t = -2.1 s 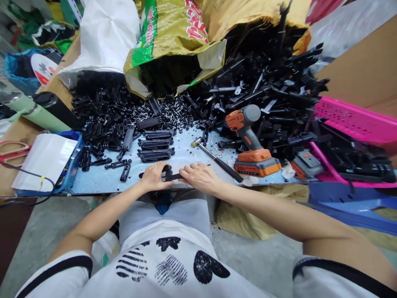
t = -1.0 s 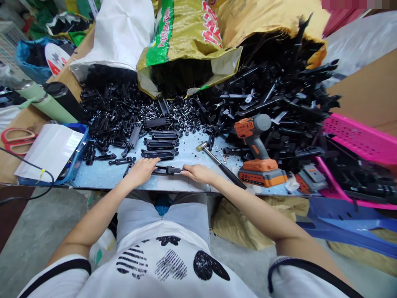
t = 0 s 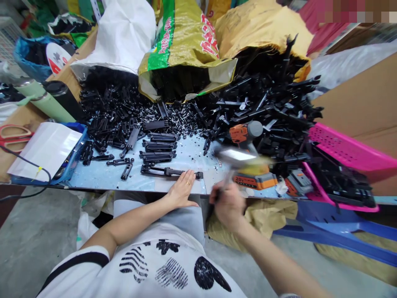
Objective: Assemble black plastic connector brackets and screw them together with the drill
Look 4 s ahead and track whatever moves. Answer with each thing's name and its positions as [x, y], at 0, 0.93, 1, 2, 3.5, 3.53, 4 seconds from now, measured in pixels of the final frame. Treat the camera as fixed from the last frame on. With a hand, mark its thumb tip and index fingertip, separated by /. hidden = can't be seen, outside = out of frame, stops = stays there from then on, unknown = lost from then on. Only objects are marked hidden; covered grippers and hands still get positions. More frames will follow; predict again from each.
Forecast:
black plastic connector bracket: [172, 173] [168, 177] [169, 178] [177, 181] [174, 183] [174, 183] [174, 186]
left hand: [199, 206]/[195, 176] [171, 183]/[169, 170] [172, 183]/[169, 170] [186, 143]/[186, 142] [159, 185]/[155, 190] [159, 184]/[155, 189] [158, 184]/[155, 184]

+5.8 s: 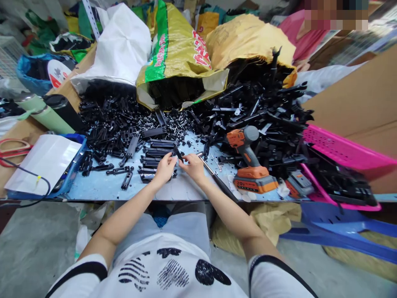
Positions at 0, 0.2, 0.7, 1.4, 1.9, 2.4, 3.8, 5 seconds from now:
black plastic connector bracket: hidden hidden hidden [163, 161] [173, 178] [163, 191] [146, 175] [163, 174]
left hand: [176, 156]/[173, 152] [189, 149]/[182, 144] [193, 147]/[193, 142] [168, 160]/[168, 158] [177, 178]/[177, 176] [166, 193]/[166, 192] [152, 174]/[152, 166] [160, 181]/[159, 169]
right hand: [182, 158]/[183, 158] [188, 156]/[188, 159] [202, 154]/[201, 155] [155, 132]/[154, 129] [187, 147]/[187, 146] [175, 158]/[177, 161] [182, 193]/[172, 191] [175, 173]/[171, 163]

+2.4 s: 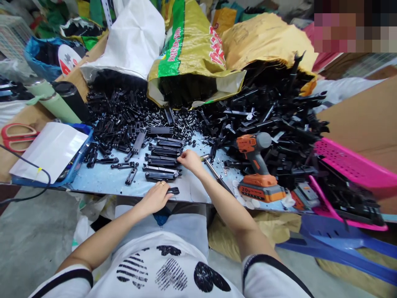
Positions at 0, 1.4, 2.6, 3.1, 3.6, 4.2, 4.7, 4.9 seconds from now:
black plastic connector bracket: [167, 190] [152, 172] [170, 174] [176, 183] [173, 186] [178, 180] [174, 188] [175, 188]
long black forked plastic strip: hidden hidden hidden hidden hidden [194, 187] [188, 197] [188, 196]
left hand: [171, 193]/[170, 191] [159, 172]/[159, 165] [166, 180]/[166, 168] [166, 185]/[177, 179] [165, 188]/[174, 181] [177, 171]/[176, 168] [187, 200]/[183, 184] [187, 204]/[182, 185]
right hand: [182, 158]/[183, 161] [187, 194]/[177, 191] [182, 174]/[178, 163] [220, 132]/[219, 131] [221, 113]/[218, 112] [189, 181]/[190, 169] [192, 202]/[194, 197] [192, 202]/[196, 198]

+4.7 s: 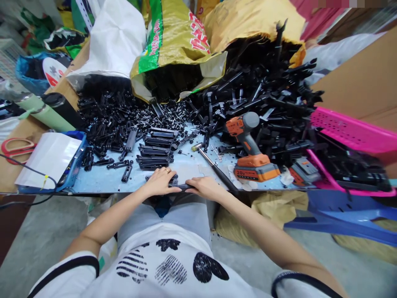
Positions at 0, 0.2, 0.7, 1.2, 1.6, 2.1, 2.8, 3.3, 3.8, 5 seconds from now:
black plastic connector bracket: [167, 180] [168, 179] [170, 181] [167, 176] [167, 176] [166, 177] [173, 178] [175, 256] [151, 181] [145, 185]
long black forked plastic strip: [184, 187] [184, 186] [183, 183] [192, 180] [192, 180] [192, 180] [188, 179] [196, 259] hidden hidden
left hand: [180, 189]/[176, 175] [181, 192]/[175, 176] [176, 187]/[171, 176] [185, 154]/[185, 156] [161, 165]/[163, 166] [152, 173]/[151, 176] [174, 184]/[171, 171] [153, 234]/[171, 237] [168, 189]/[163, 172] [175, 172]/[165, 155]
right hand: [186, 191]/[188, 186] [186, 190]/[191, 186] [184, 184]/[187, 179] [205, 152]/[206, 151] [191, 140]/[190, 138] [181, 170]/[182, 170] [183, 184]/[186, 174] [197, 238]/[184, 230] [155, 139]/[156, 130] [237, 134]/[255, 122]

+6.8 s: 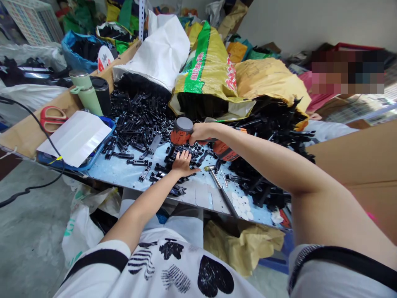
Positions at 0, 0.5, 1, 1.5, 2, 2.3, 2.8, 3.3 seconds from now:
orange and grey cordless drill: [204, 143] [202, 151] [191, 160] [184, 168] [227, 149] [233, 147] [231, 154] [231, 164]
left hand: [200, 168]/[190, 155] [196, 185]/[185, 166] [194, 184]/[185, 167] [196, 184]/[186, 167] [179, 197]/[179, 177] [180, 196]/[180, 177] [179, 196]/[179, 176] [180, 192]/[178, 173]

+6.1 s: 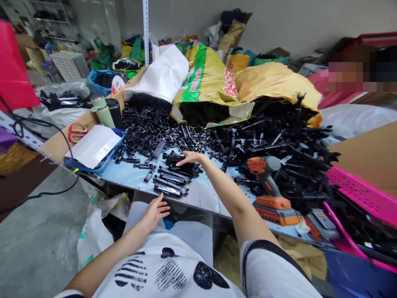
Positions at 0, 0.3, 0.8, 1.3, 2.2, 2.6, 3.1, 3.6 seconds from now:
bunch of assembled black brackets: [176, 173] [166, 199] [105, 220] hidden hidden hidden hidden hidden
narrow black plastic link: hidden hidden hidden hidden [167, 169] [167, 179] [178, 173] [183, 175]
wide black plastic channel piece: hidden hidden hidden hidden [185, 172] [195, 182] [193, 180] [197, 183]
left hand: [162, 193]/[163, 198] [156, 198]/[159, 196] [97, 218]/[108, 215] [85, 217]/[85, 216] [168, 171]/[168, 166] [163, 184]/[163, 179] [183, 175]/[180, 170] [186, 177]/[188, 170]
right hand: [178, 165]/[180, 154] [168, 187]/[168, 177] [108, 221]/[110, 198] [114, 236]/[110, 221] [180, 163]/[174, 162] [197, 186]/[190, 185] [195, 168]/[189, 166] [195, 174]/[189, 167]

